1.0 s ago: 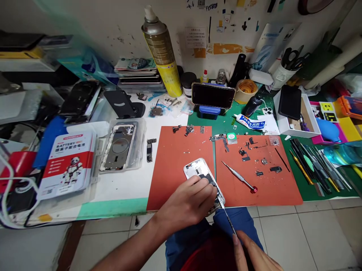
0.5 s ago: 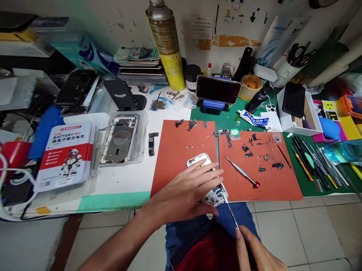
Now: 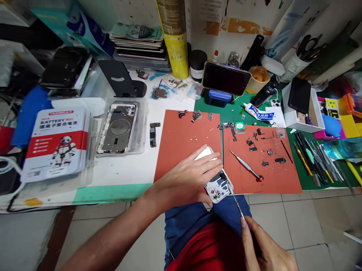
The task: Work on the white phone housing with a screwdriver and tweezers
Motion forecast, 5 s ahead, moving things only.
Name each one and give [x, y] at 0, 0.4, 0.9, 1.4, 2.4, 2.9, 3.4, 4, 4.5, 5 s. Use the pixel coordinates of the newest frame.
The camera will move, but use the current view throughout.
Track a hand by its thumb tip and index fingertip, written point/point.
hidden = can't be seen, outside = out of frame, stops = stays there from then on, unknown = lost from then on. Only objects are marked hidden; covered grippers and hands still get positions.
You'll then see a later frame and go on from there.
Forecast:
white phone housing: [214, 177] [215, 180] [216, 180] [214, 179] [217, 175] [225, 172] stops
thin metal hand tool: [239, 209] [239, 207] [240, 206] [270, 162] [212, 161] [171, 161] hidden hidden hidden hidden
blue and white glue tube: [260, 114] [260, 114] [260, 114] [260, 114] [260, 114] [247, 106] [289, 95] [289, 89] [280, 105] [288, 108]
left hand: [210, 207]/[224, 169] [222, 203]/[225, 169] [222, 201]/[225, 171] [220, 203]/[224, 168] [209, 172]/[216, 147] [190, 146]/[203, 165] [297, 101]/[277, 84] [301, 98]/[282, 90] [288, 113]/[288, 102] [289, 115]/[292, 105]
right hand: [247, 228]/[243, 221] [248, 229]/[244, 222] [250, 226]/[246, 218] [282, 187]/[276, 178] [254, 133]/[244, 146] [245, 113]/[249, 108] [287, 84]/[281, 87] [283, 131]/[286, 126] outside/[335, 103] outside/[328, 103]

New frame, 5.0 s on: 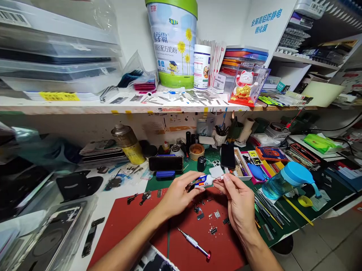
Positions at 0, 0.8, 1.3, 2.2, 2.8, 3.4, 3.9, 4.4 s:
white phone housing: [154, 263] [154, 263] [154, 263] [154, 263] [154, 263] [154, 263] outside outside
thin metal hand tool: hidden hidden hidden hidden [185, 178] outside hidden hidden
blue and white glue tube: [203, 181] [203, 181] [206, 181] [209, 182] [246, 140] hidden hidden hidden
left hand: [204, 188]/[207, 177] [202, 187]/[206, 178] [204, 187]/[209, 179] [198, 185]/[206, 175] [180, 176]/[185, 164] [117, 267]/[157, 260] outside outside/[163, 258]
right hand: [225, 176]/[222, 174] [224, 177]/[222, 173] [218, 176]/[216, 179] [219, 176]/[224, 192] [239, 143]/[243, 149] outside/[185, 256] unknown

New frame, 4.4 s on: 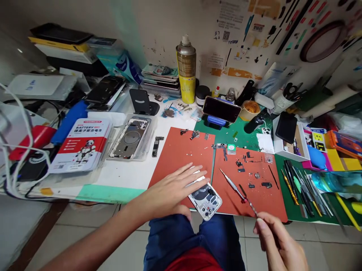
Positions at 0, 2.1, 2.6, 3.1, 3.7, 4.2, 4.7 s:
white phone housing: [204, 197] [192, 191] [204, 196] stops
left hand: [191, 221]/[211, 182] [188, 192]/[188, 192] [197, 211]/[206, 184] [210, 192]/[214, 192] [212, 187]/[213, 190] [212, 186]/[213, 190] [197, 214]/[213, 188]

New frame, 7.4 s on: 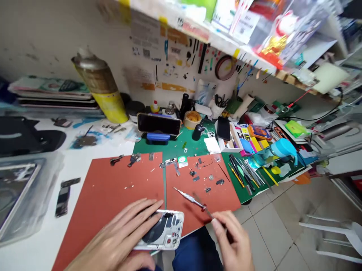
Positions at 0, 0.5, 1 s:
white phone housing: [158, 230] [149, 229] [152, 230]
black cylindrical flashlight: [198, 132] [198, 132] [205, 137]
right hand: [215, 219]/[209, 220] [196, 144]/[207, 135] [199, 132]/[206, 123]

